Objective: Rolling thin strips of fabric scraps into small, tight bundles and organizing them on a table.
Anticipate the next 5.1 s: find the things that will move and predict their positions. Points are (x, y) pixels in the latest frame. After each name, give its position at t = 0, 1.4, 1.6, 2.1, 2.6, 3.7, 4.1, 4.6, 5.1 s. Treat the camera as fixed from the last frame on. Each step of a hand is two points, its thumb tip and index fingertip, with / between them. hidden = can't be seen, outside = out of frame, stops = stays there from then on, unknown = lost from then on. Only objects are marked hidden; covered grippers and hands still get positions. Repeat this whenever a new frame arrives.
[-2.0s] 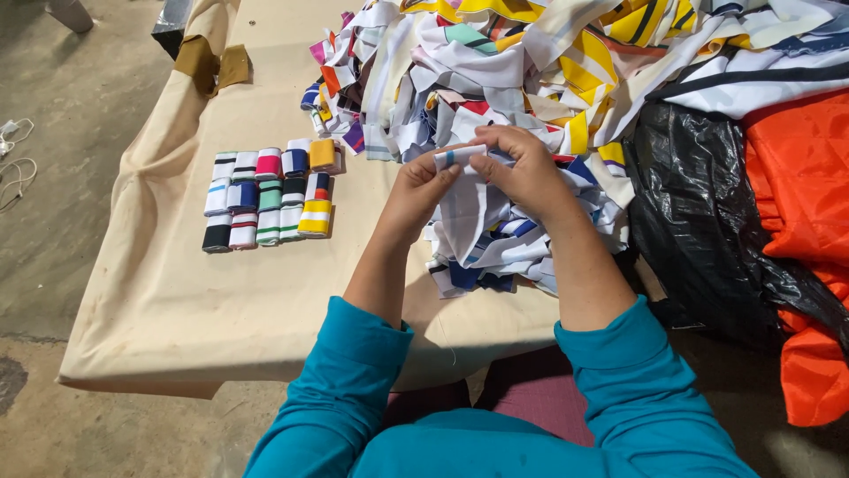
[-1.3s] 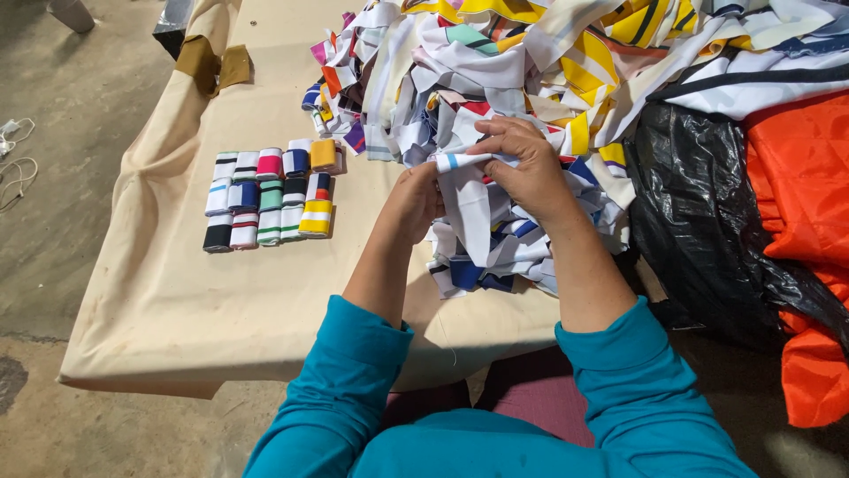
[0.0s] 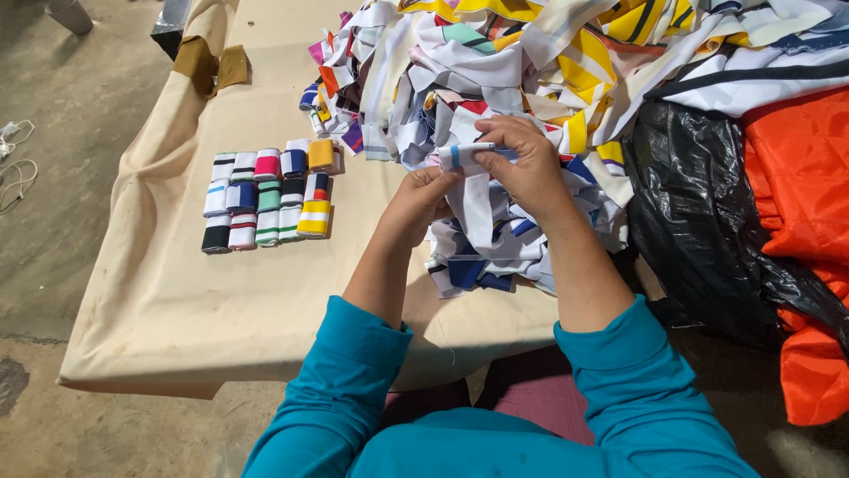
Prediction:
white fabric strip with light blue stripe: (470, 173) (468, 172) (468, 170) (464, 169) (448, 166) (462, 177) stops
left hand: (464, 171)/(471, 176) (470, 169)/(474, 171) (462, 174)/(467, 181) (465, 161)/(476, 170) (438, 147)/(451, 155) (467, 162)/(468, 174) (458, 168)/(462, 178) (448, 162)/(459, 165) (465, 167)/(466, 143)
right hand: (470, 152)/(476, 149) (472, 147)/(479, 149) (473, 141)/(481, 143) (471, 146)/(475, 153) (469, 152)/(483, 106) (464, 163)/(467, 152) (466, 165)/(467, 152) (474, 167)/(460, 156) (462, 172)/(463, 149)

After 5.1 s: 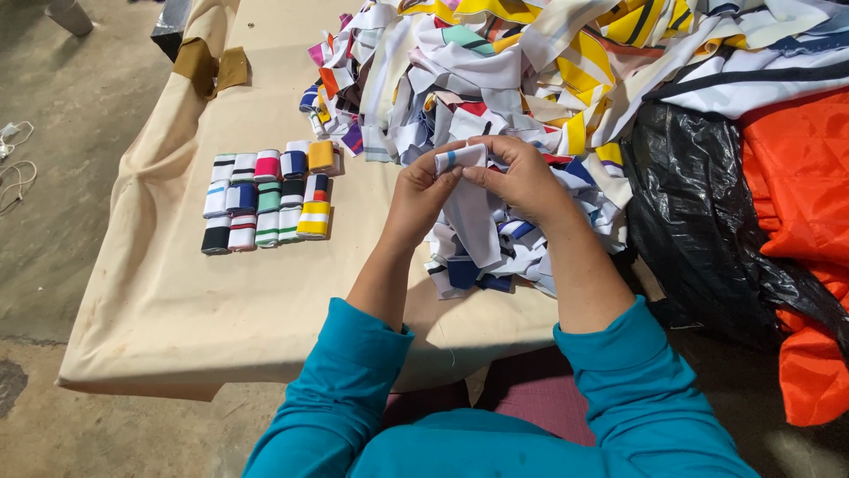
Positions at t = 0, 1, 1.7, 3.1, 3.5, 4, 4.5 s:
left hand: (465, 168)/(466, 143) (440, 152)/(460, 163) (465, 166)/(467, 153) (462, 169)/(465, 164) (467, 171)/(469, 166) (465, 172)/(465, 168) (463, 166)/(464, 160)
right hand: (461, 173)/(462, 150) (476, 165)/(469, 153) (470, 160)/(468, 141) (474, 156)/(475, 149) (478, 156)/(479, 130) (473, 170)/(473, 152) (476, 162)/(473, 132)

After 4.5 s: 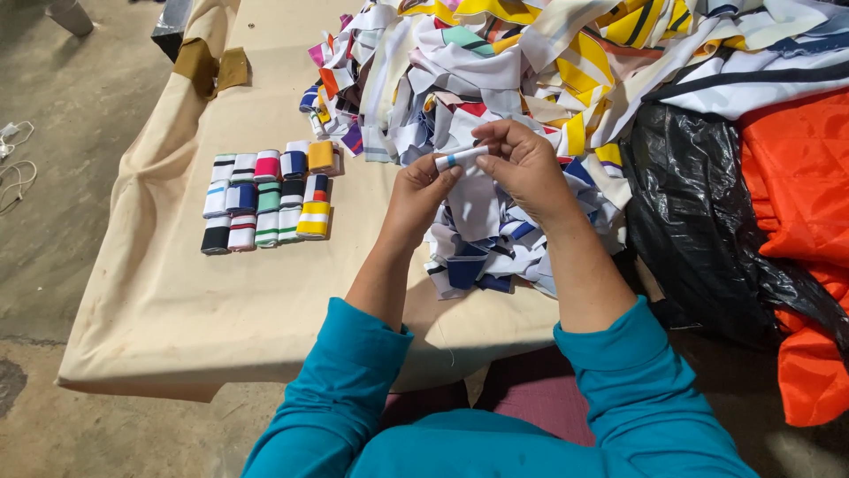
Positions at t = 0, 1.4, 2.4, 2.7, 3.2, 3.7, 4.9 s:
left hand: (463, 167)/(464, 161) (450, 162)/(461, 167) (463, 182)/(465, 178) (456, 164)/(456, 181) (454, 164)/(460, 167) (466, 174)/(468, 165) (454, 171)/(446, 136)
right hand: (477, 163)/(474, 133) (473, 170)/(461, 156) (475, 168)/(475, 154) (472, 170)/(469, 157) (478, 175)/(463, 163) (468, 184)/(466, 144) (486, 151)/(476, 121)

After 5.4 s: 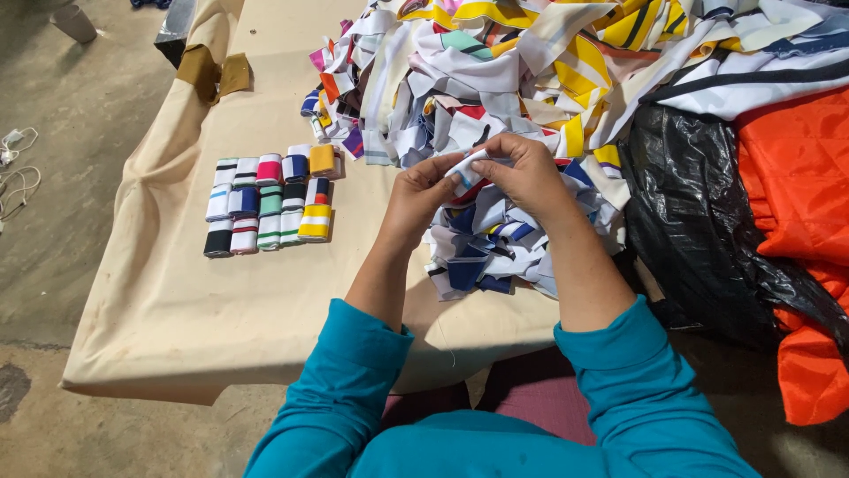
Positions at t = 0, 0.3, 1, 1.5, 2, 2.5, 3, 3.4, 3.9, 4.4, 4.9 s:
white fabric strip with light blue stripe: (466, 171) (467, 172) (293, 165) (255, 186) (262, 189) (260, 189) (262, 192) (263, 195) stops
left hand: (467, 177)/(467, 153) (465, 179)/(467, 169) (289, 172)/(289, 168) (250, 195)/(237, 180) (254, 196)/(241, 182) (256, 195)/(247, 181) (264, 197)/(268, 192) (261, 199)/(265, 195) (228, 197)/(226, 179) (261, 219)/(265, 195) (258, 213)/(268, 190)

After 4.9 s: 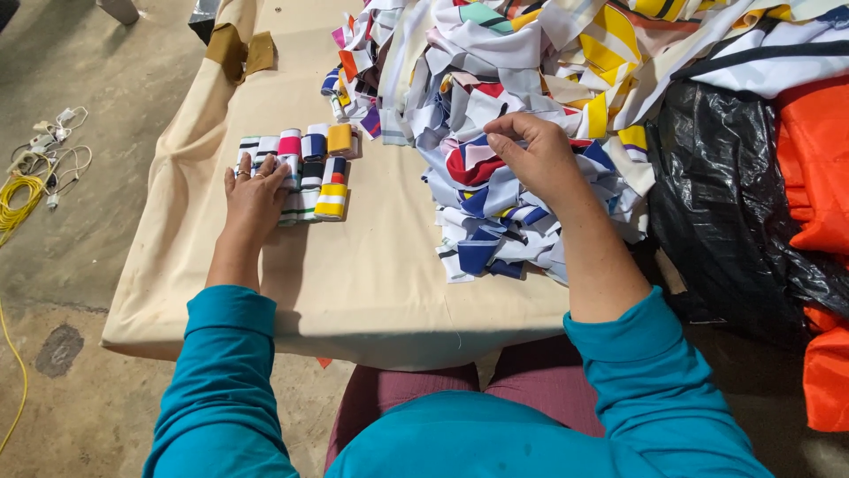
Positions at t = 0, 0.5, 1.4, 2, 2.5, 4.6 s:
red and white fabric strip: (471, 166) (471, 166) (471, 166) (471, 166) (502, 127) (620, 77)
left hand: (280, 189)/(289, 167) (197, 146)/(189, 126) (307, 183)/(297, 162) (379, 97)/(372, 63) (473, 110)/(487, 99) (356, 168)/(359, 151)
right hand: (491, 133)/(485, 129) (490, 132)/(483, 128) (492, 132)/(484, 129) (534, 111)/(531, 110) (552, 110)/(550, 121) outside

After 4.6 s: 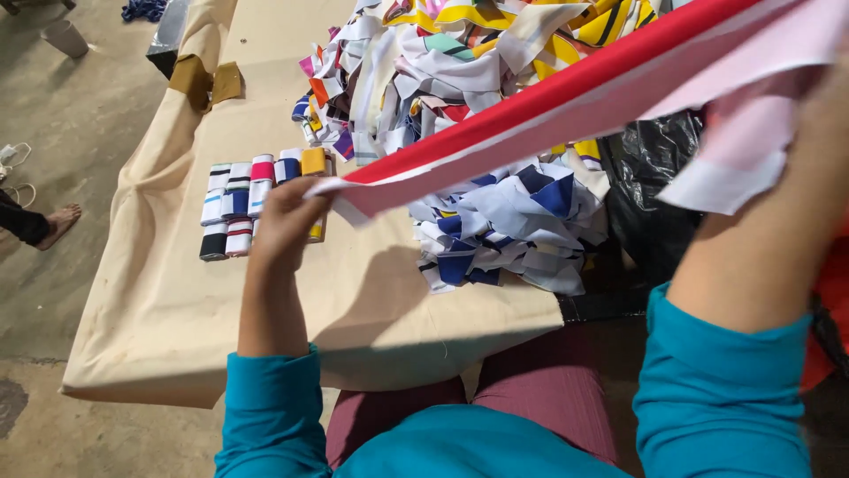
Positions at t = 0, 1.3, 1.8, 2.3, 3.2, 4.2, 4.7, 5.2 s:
red and white fabric strip: (570, 109) (502, 169) (462, 169) (465, 196) (472, 196) (447, 208) stops
left hand: (330, 197)/(331, 182) (399, 229)/(411, 211) (465, 161)/(470, 149) (411, 140)/(469, 169) (453, 172)/(459, 176) (407, 146)/(445, 153) (398, 149)/(426, 152) (410, 157)/(438, 134)
right hand: (693, 34)/(691, 14) (531, 79)/(532, 67) (501, 132)/(480, 129) (495, 104)/(494, 115) (497, 110)/(493, 107) (467, 178)/(441, 164) (474, 161)/(459, 162) (459, 163)/(456, 139)

